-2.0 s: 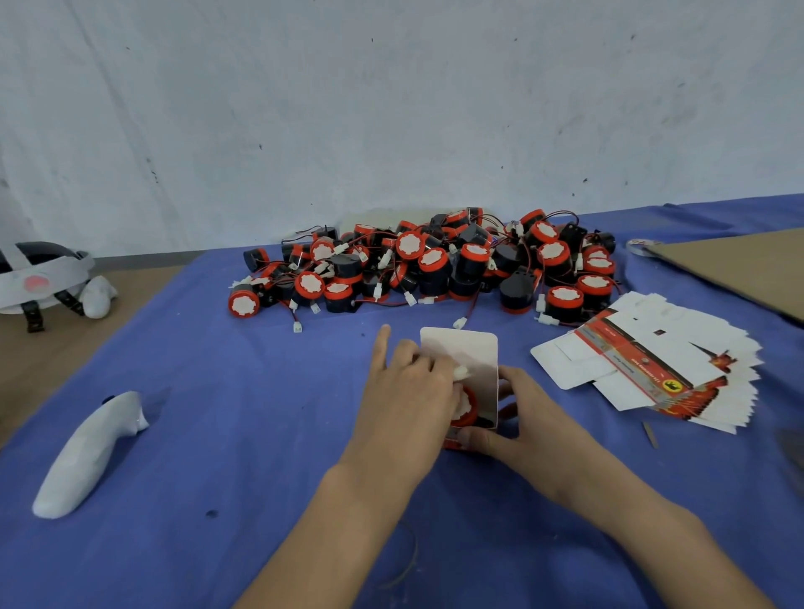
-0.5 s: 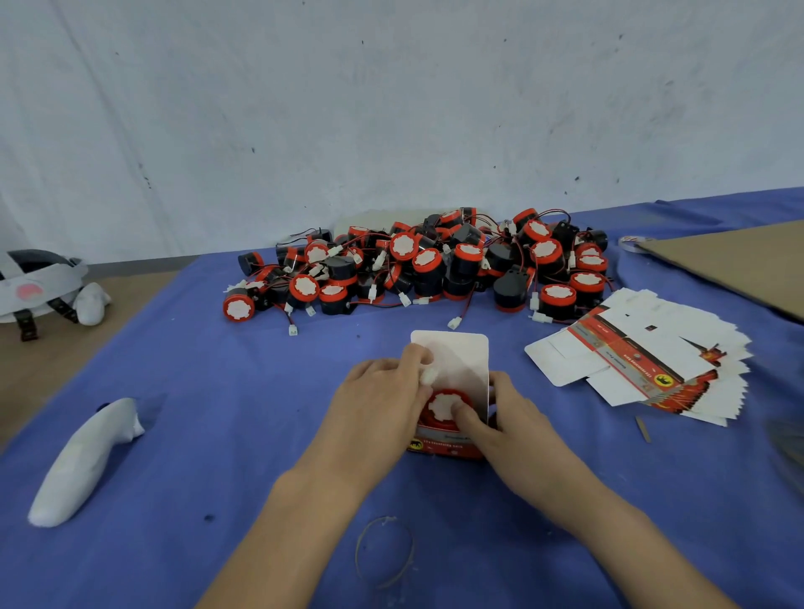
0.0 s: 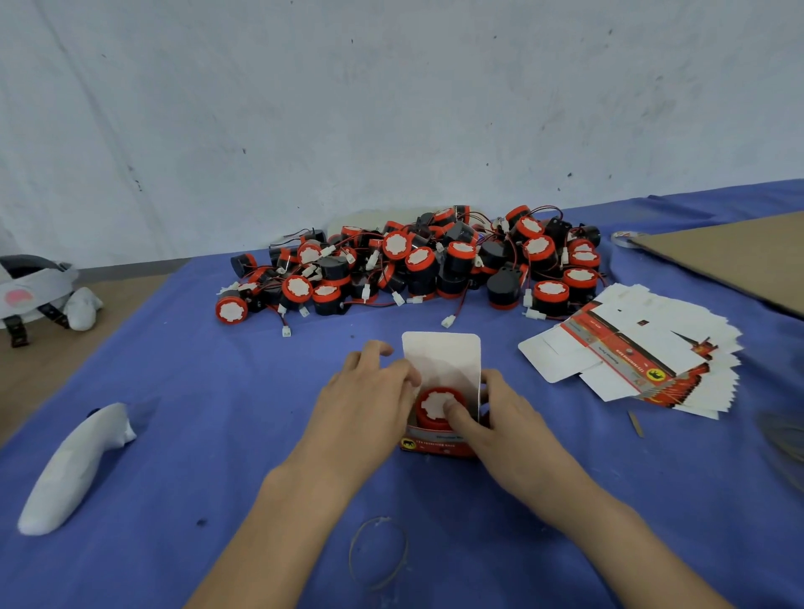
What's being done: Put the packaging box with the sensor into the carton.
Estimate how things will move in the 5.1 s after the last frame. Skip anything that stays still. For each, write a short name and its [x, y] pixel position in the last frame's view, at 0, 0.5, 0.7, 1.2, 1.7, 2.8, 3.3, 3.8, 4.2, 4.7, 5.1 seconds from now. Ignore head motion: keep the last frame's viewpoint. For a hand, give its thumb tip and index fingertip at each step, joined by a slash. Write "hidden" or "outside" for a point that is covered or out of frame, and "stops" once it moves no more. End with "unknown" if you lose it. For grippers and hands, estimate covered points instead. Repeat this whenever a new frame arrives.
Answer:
red and white packaging box: [441, 412] [441, 411] [439, 410] [440, 415] [436, 423] [442, 430] [438, 431] [437, 430] [436, 420] [423, 371] [434, 366]
left hand: [408, 375]/[414, 374] [399, 370]/[416, 370] [380, 351]/[399, 356] [428, 388]/[427, 382] [402, 404]/[432, 399] [427, 427]/[434, 405] [419, 442]/[431, 411] [416, 445]/[434, 419] [412, 409]/[429, 400] [404, 339]/[420, 346] [401, 335]/[430, 334]
right hand: [443, 397]/[456, 390] [443, 397]/[457, 388] [440, 394]/[455, 371] [464, 382]/[460, 364] [477, 397]/[444, 392] [471, 425]/[440, 403] [465, 449]/[433, 407] [467, 458]/[429, 418] [459, 414]/[426, 395] [425, 343]/[419, 346] [462, 328]/[436, 331]

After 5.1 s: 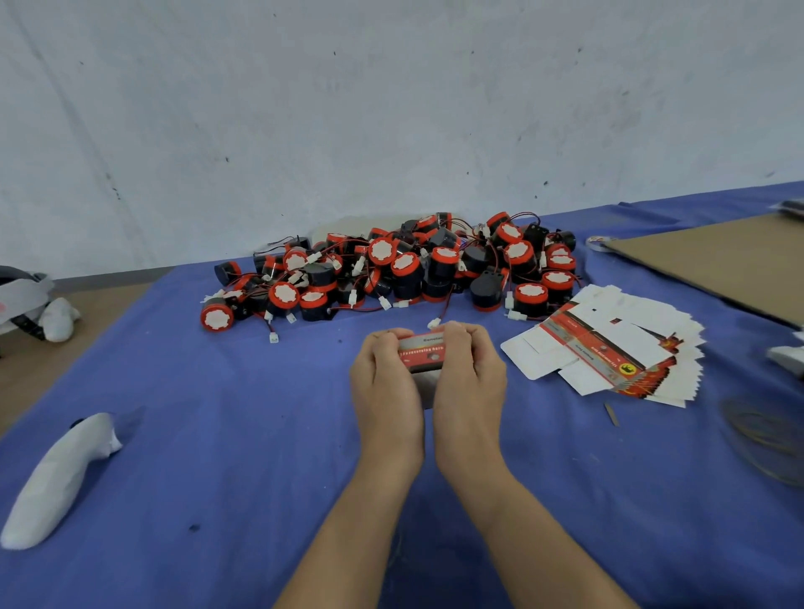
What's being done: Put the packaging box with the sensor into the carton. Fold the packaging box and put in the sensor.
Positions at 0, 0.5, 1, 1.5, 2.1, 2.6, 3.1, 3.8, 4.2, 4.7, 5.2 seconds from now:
red and white packaging box: [423, 364] [538, 392] hidden hidden hidden hidden hidden hidden hidden hidden hidden
red and white packaging box: [584, 345] [584, 345] [584, 345] [584, 345] [571, 360] [444, 384] [444, 379] [399, 354] [393, 353] [412, 347] [419, 350]
left hand: [390, 336]/[418, 334] [487, 358]/[534, 353] [792, 177]/outside [376, 395]/[373, 387] [364, 372]/[369, 379] [381, 374]/[387, 363] [419, 390]/[410, 347] [362, 365]/[360, 345] [369, 354]/[369, 334] [396, 361]/[391, 325] [428, 375]/[417, 310]
right hand: [449, 327]/[424, 330] [639, 391]/[583, 360] [672, 390]/[632, 385] [492, 368]/[490, 338] [493, 359]/[524, 330] [479, 360]/[470, 330] [490, 356]/[496, 338] [440, 385]/[467, 306] [433, 356]/[449, 300] [440, 356]/[463, 291] [441, 355]/[429, 302]

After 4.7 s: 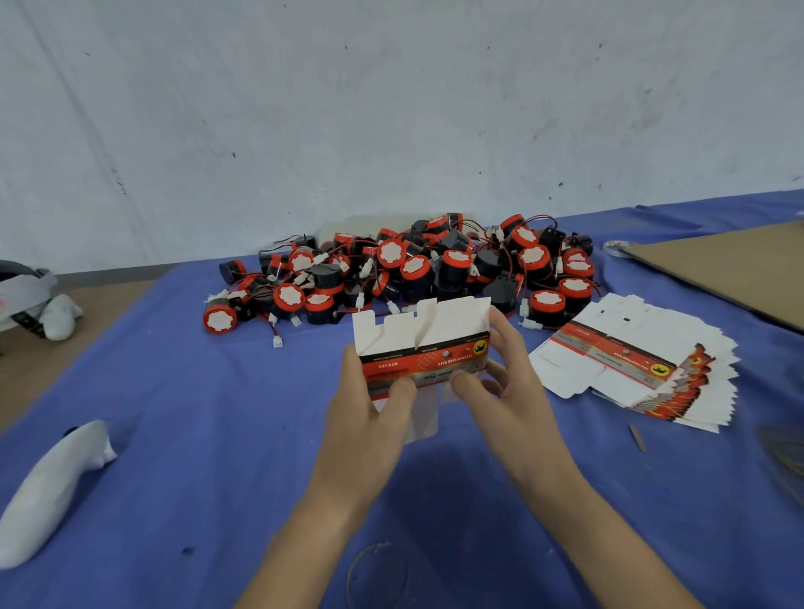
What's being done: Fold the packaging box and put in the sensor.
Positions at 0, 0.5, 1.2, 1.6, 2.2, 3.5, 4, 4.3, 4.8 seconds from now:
red and white packaging box: [423, 359] [431, 364] [458, 355] [487, 333] [381, 340] [431, 377] [427, 377] [434, 378] [460, 383]
left hand: [407, 378]/[402, 339] [442, 395]/[431, 323] [458, 375]/[434, 314] [466, 383]/[463, 332] [430, 356]/[353, 296] [492, 415]/[414, 307] [486, 414]/[411, 307] [488, 413]/[416, 304] [488, 392]/[454, 320]
right hand: [454, 372]/[481, 304] [456, 373]/[444, 316] [468, 340]/[461, 298] [479, 330]/[525, 280] [455, 358]/[414, 334] [441, 378]/[429, 322] [447, 383]/[426, 334] [445, 378]/[424, 359] [477, 361]/[448, 346]

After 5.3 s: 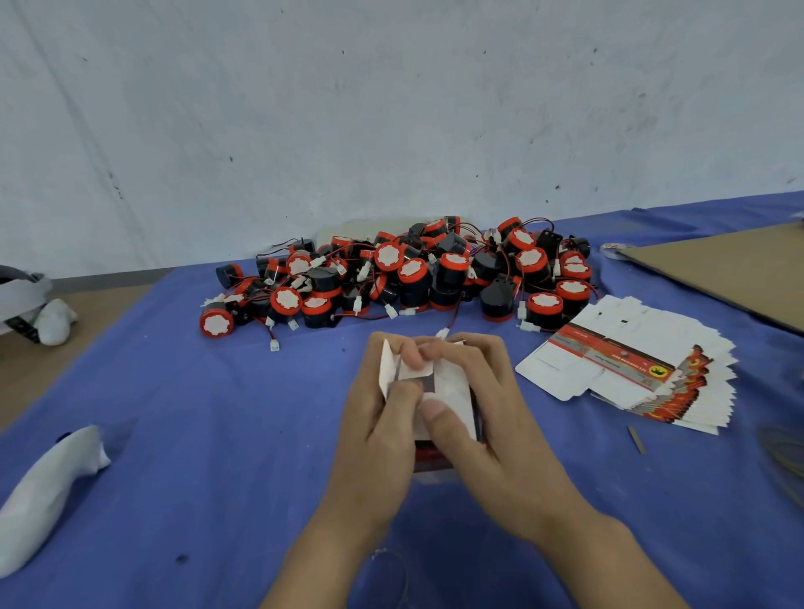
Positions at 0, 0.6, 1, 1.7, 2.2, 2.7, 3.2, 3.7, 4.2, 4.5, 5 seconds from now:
red and white packaging box: [432, 402] [461, 389] [450, 396] [461, 392] [466, 390] [427, 389] [426, 399] [453, 391] [508, 384] stops
left hand: [414, 385]/[427, 374] [426, 343]/[452, 324] [446, 371]/[446, 342] [425, 359]/[451, 352] [434, 354]/[463, 347] [443, 374]/[429, 317] [437, 441]/[484, 408] [455, 426]/[484, 410] [381, 380]/[380, 347] [412, 341]/[406, 312] [390, 287]/[395, 282]
right hand: [429, 394]/[411, 350] [462, 389]/[448, 365] [428, 409]/[451, 316] [464, 377]/[465, 307] [472, 374]/[467, 309] [461, 373]/[442, 330] [453, 376]/[453, 370] [475, 372]/[479, 355] [529, 352]/[527, 325] [548, 320]/[547, 304] [584, 314]/[588, 297]

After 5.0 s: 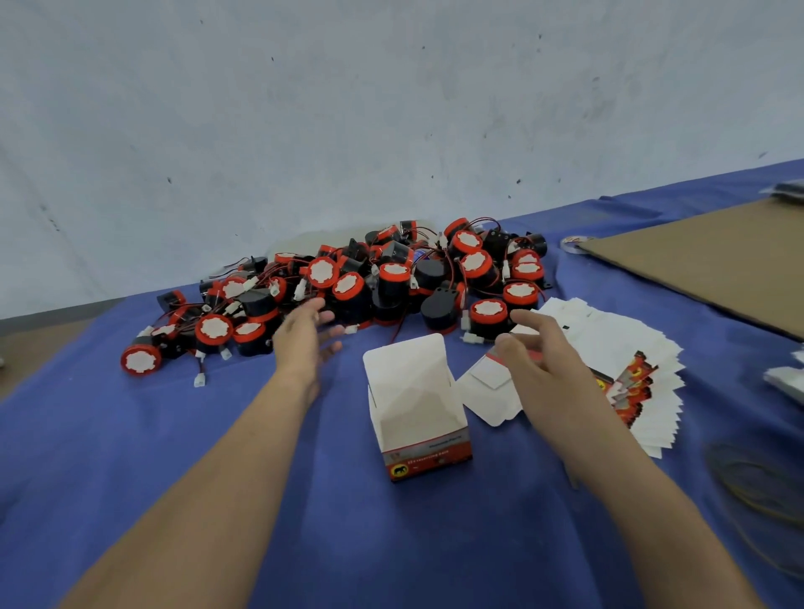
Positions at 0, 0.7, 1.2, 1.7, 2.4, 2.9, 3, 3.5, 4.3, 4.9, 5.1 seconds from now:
red and black round sensor: hidden [253, 431] [16, 554] [204, 534] [305, 494] [310, 493] [312, 491] [300, 489] [474, 352] [378, 356] [363, 359]
left hand: [314, 307]/[322, 301] [102, 256]/[137, 259] [31, 202]/[68, 249] [27, 205]/[139, 254] [138, 284]/[201, 309] [163, 290]/[201, 321] [172, 295]/[203, 323] [161, 297]/[183, 323] [445, 387]/[430, 406] [328, 331]/[353, 349] [318, 358]/[328, 373]
right hand: [503, 328]/[509, 308] [466, 322]/[450, 287] [181, 502]/[215, 426] [187, 556]/[231, 445] [271, 497]/[294, 430] [266, 501]/[290, 427] [269, 499]/[290, 429] [235, 521]/[257, 442] [533, 295]/[516, 297] [368, 382]/[376, 374] [341, 393]/[358, 315]

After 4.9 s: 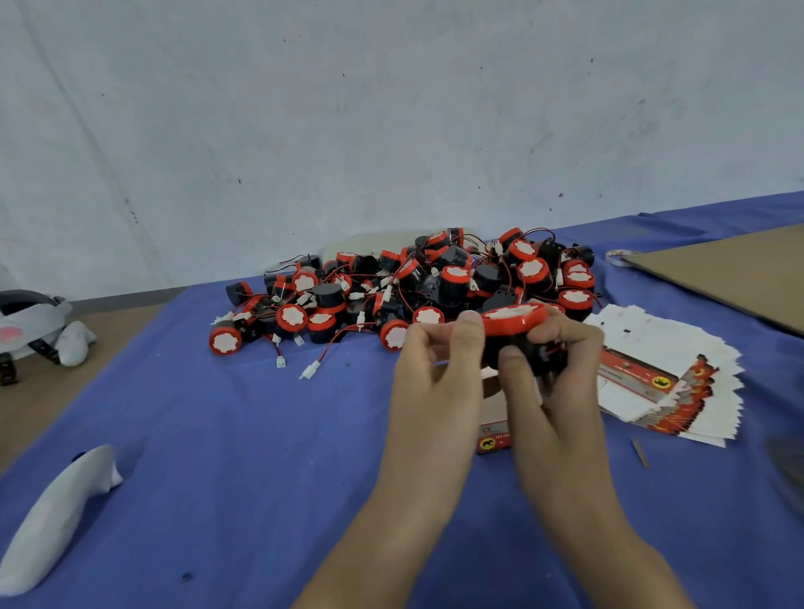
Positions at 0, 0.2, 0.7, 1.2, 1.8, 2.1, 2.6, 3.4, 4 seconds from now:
red and white packaging box: [494, 421] [494, 421] [494, 421] [494, 421] [468, 415] [454, 417] [453, 413] [447, 410] [465, 416]
red and black round sensor: [518, 334] [498, 337] [488, 344] [424, 339] [434, 361] [448, 388] [442, 392] [445, 406] [465, 416]
left hand: [475, 313]/[484, 330] [450, 337]/[462, 349] [462, 331]/[465, 335] [400, 325]/[403, 325] [408, 330]/[403, 333] [427, 358]/[417, 363] [419, 364]/[411, 375] [421, 384]/[407, 397] [457, 415]/[447, 431]
right hand: [507, 355]/[530, 345] [478, 364]/[512, 300] [472, 376]/[496, 287] [512, 395]/[543, 317] [470, 448]/[492, 373] [423, 445]/[461, 387] [419, 441]/[457, 389] [421, 440]/[466, 391] [466, 405]/[473, 366]

